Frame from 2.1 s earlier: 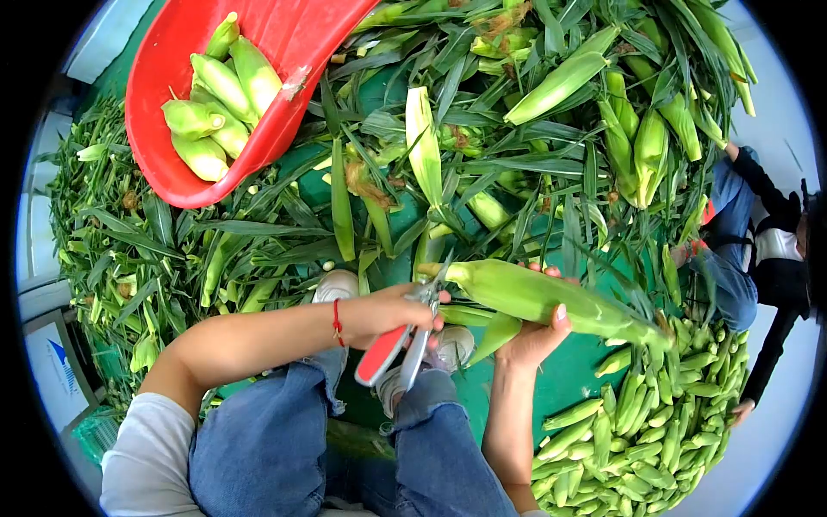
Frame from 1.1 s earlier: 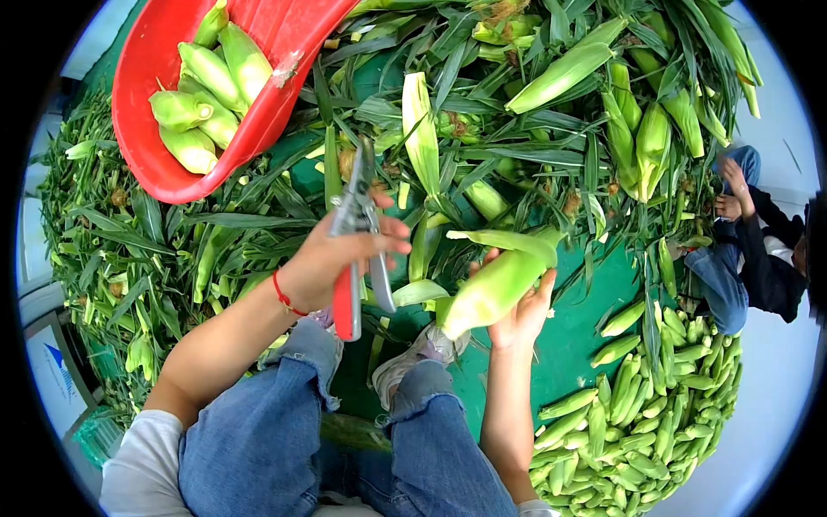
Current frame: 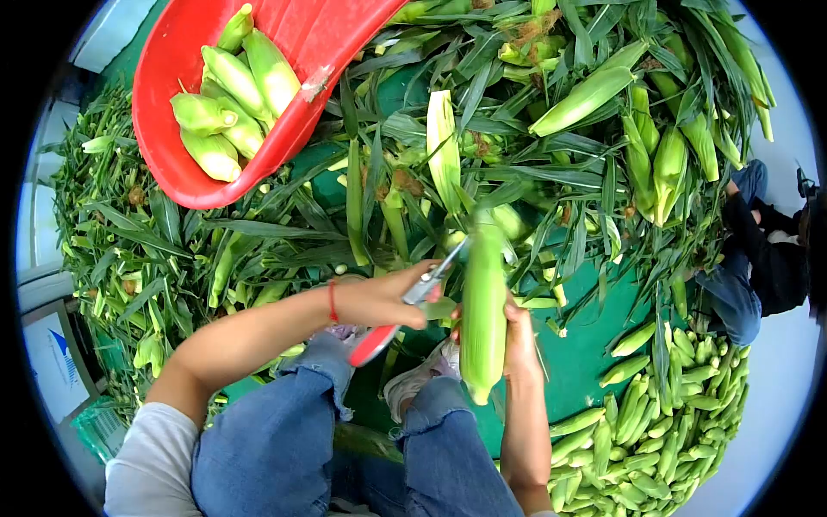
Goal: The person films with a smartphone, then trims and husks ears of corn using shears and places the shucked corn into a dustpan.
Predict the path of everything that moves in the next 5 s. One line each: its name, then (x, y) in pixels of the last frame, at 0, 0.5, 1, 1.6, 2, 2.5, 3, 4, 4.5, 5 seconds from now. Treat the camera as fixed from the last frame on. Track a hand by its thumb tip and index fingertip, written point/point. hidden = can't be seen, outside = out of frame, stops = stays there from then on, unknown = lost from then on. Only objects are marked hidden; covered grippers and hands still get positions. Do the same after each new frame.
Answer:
red-handled pruning shears: (413, 295) (406, 291) (222, 188) (447, 290) (393, 253) (403, 301) (427, 282) (424, 296) (409, 257) (407, 279)
ear of corn: (483, 310) (486, 294) (245, 90) (260, 76) stops
ear of corn: (508, 221) (508, 221) (499, 237) (591, 252) (571, 271) (546, 289) (530, 298) (540, 292) (522, 286) (530, 276)
left hand: (421, 320)/(448, 272) (426, 306)/(423, 269) (203, 109)/(273, 91) (471, 334)/(474, 273) (412, 293)/(419, 233) (431, 291)/(434, 264) (445, 313)/(463, 271) (452, 267)/(455, 272) (435, 285)/(441, 221) (397, 309)/(420, 246)
right hand: (500, 303)/(477, 282) (519, 284)/(495, 269) (505, 270)/(521, 241) (641, 272)/(601, 220) (602, 279)/(598, 254) (601, 291)/(582, 261) (586, 289)/(562, 258) (578, 311)/(568, 267) (573, 286)/(542, 257) (524, 297)/(534, 270)

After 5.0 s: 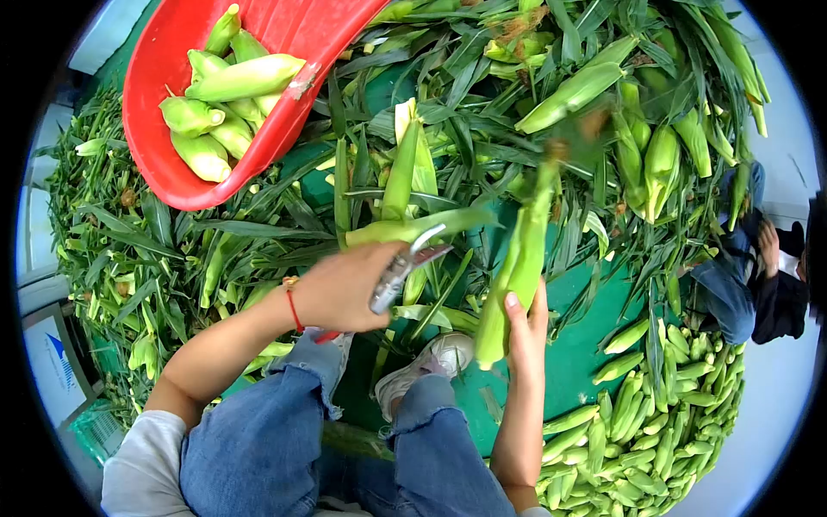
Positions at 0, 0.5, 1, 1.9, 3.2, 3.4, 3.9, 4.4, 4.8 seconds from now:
red-handled pruning shears: (392, 278) (407, 287) (404, 302) (400, 239) (416, 240) (411, 240) (370, 236) (95, 226) (186, 208)
ear of corn: (517, 274) (463, 279) (487, 308) (472, 304) (448, 272) (444, 273) (455, 286) (199, 126) (200, 53)
ear of corn: (570, 98) (570, 98) (570, 98) (570, 98) (570, 98) (570, 98) (570, 98) (570, 98) (554, 93)
left hand: (382, 307)/(405, 245) (401, 317)/(431, 264) (396, 329)/(430, 259) (421, 268)/(423, 215) (426, 268)/(436, 231) (421, 261)/(435, 223) (391, 254)/(409, 211) (65, 192)/(78, 153) (231, 186)/(197, 133)
right hand: (510, 295)/(522, 267) (469, 324)/(488, 279) (491, 310)/(484, 284) (462, 316)/(473, 282) (428, 286)/(450, 270) (443, 288)/(454, 280) (499, 337)/(505, 327) (543, 251)/(548, 235) (511, 132)/(522, 114)

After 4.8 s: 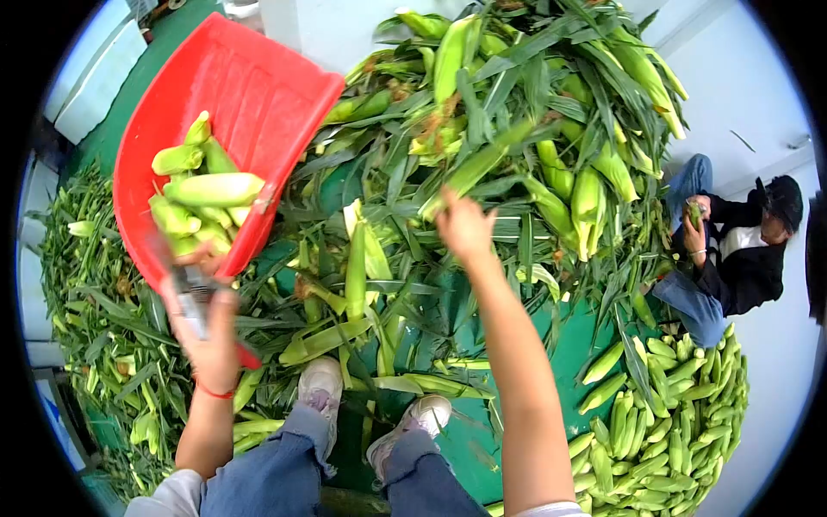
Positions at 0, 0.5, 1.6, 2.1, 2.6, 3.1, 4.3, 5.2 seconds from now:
red-handled pruning shears: (196, 308) (357, 281) (358, 374) (396, 380) (388, 368) (381, 334) (339, 358) (366, 368)
ear of corn: (476, 171) (515, 298) (480, 354) (465, 359) (448, 355) (424, 355) (527, 330) (465, 345)
left hand: (228, 292)/(197, 251) (373, 308)/(388, 293) (381, 387)/(380, 352) (405, 404)/(407, 360) (412, 394)/(408, 347) (404, 354)/(397, 318) (346, 339)/(366, 329) (378, 385)/(382, 346)
right hand: (442, 215)/(450, 197) (397, 390)/(390, 373) (534, 332)/(512, 317) (513, 339)/(488, 319) (476, 338)/(451, 323) (430, 352)/(415, 333) (574, 330)/(565, 314) (494, 336)/(469, 325)

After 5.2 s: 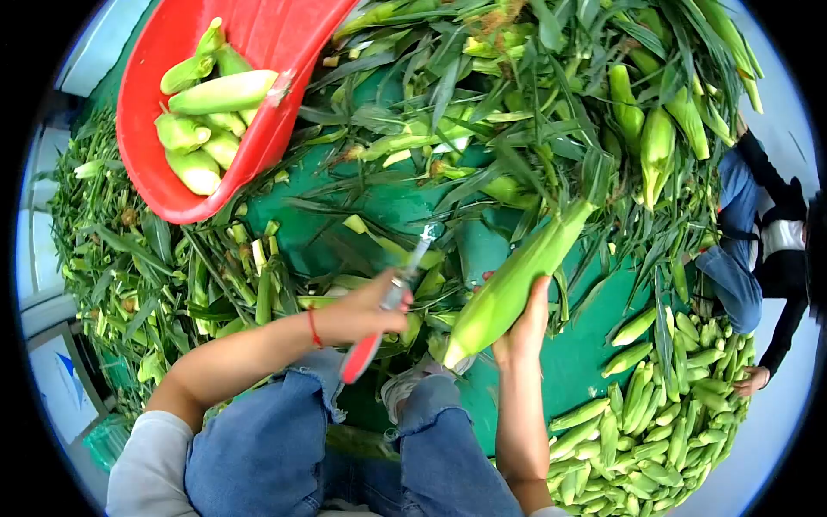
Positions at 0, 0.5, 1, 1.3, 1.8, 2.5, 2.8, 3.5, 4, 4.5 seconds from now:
red-handled pruning shears: (392, 300) (391, 270) (373, 247) (406, 232) (410, 234) (384, 242) (409, 275) (200, 149) (206, 274) (186, 399)
ear of corn: (514, 284) (481, 270) (486, 302) (459, 292) (468, 269) (462, 286) (462, 306) (224, 52) (230, 53) (236, 54)
white plastic bag: hidden hidden hidden hidden hidden (754, 162) (754, 162) (754, 162) (780, 282) hidden
left hand: (404, 322)/(413, 274) (390, 291)/(417, 234) (388, 261)/(400, 217) (428, 256)/(435, 216) (433, 260)/(440, 218) (403, 265)/(419, 221) (444, 311)/(454, 255) (180, 108)/(226, 80) (220, 277)/(231, 210) (179, 394)/(191, 356)
right hand: (550, 278)/(519, 260) (467, 303)/(492, 268) (499, 287)/(476, 264) (428, 314)/(458, 266) (455, 280)/(471, 283) (507, 293)/(493, 293) (428, 327)/(476, 281) (531, 290)/(515, 262) (726, 259)/(729, 244) unknown

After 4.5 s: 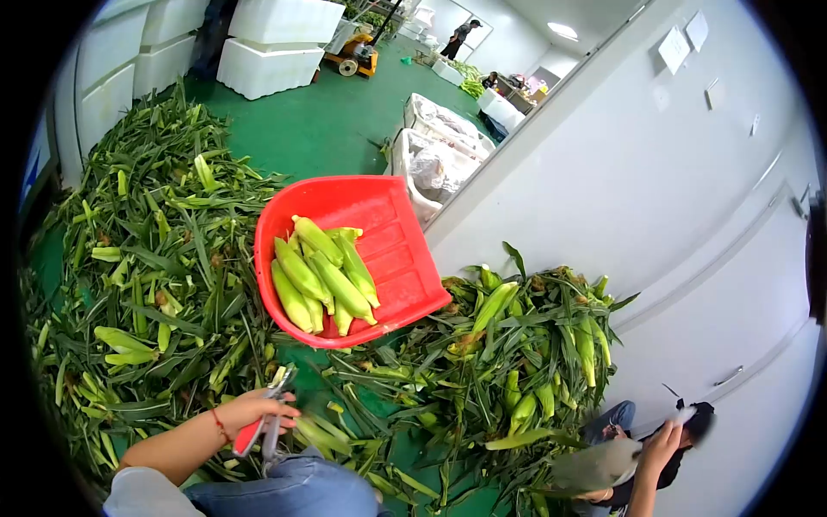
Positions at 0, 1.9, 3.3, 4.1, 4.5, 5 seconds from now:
red-handled pruning shears: (266, 414) (373, 159) (393, 485) (234, 409) (390, 435) (366, 418)
ear of corn: (434, 416) (434, 416) (434, 416) (397, 437) (451, 454) (445, 465)
left hand: (287, 409)/(290, 397) (387, 156)/(374, 152) (378, 483)/(394, 477) (214, 417)/(231, 399) (395, 459)/(395, 428) (380, 414)/(376, 412)
right hand: (669, 422)/(665, 424) (543, 470)/(547, 469) (440, 492)/(441, 485) (402, 455)/(414, 438) (465, 451)/(456, 446) (467, 471)/(454, 460)

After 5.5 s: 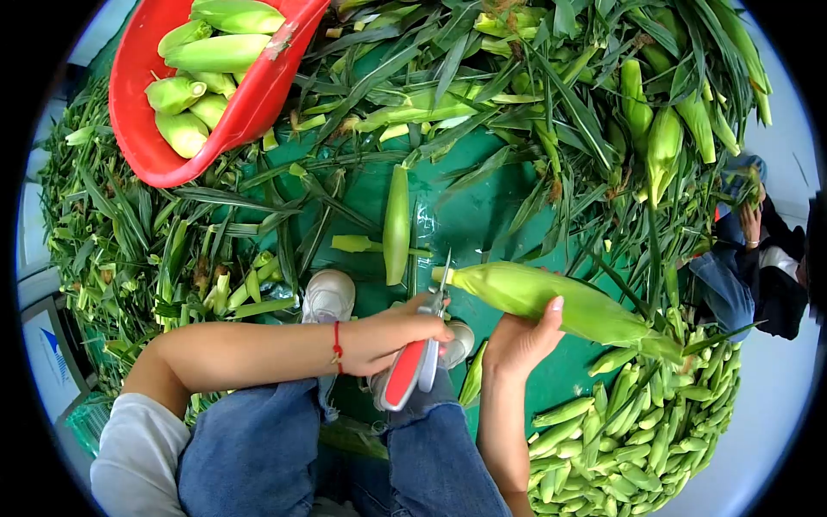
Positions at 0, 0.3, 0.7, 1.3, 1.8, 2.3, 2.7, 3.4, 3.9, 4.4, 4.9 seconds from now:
red-handled pruning shears: (423, 343) (405, 325) (416, 255) (392, 280) (431, 291) (435, 290) (218, 57) (461, 186) (418, 288) (440, 288) (418, 264)
ear of corn: (549, 300) (551, 275) (473, 261) (498, 271) (508, 271) (486, 251) outside (227, 8) stops
ear of corn: (663, 153) (663, 153) (663, 153) (663, 153) (663, 153) (663, 153) (668, 145) (512, 212) (552, 254) (548, 255) (537, 265)
left hand: (441, 339)/(448, 320) (409, 348)/(428, 296) (411, 290)/(433, 243) (396, 314)/(419, 272) (443, 322)/(461, 257) (480, 294)/(471, 232) (193, 17)/(240, 9) (495, 210)/(485, 172) (447, 285)/(444, 262) (443, 323)/(473, 251) (409, 290)/(442, 237)
right hand: (561, 299)/(567, 278) (529, 286)/(556, 266) (466, 309)/(496, 270) (532, 260)/(484, 244) (523, 271)/(512, 259) (534, 290)/(527, 258) (658, 169)/(643, 173) (490, 234)/(501, 207) (569, 260)/(570, 245) (561, 262)/(549, 232) (518, 296)/(545, 273)

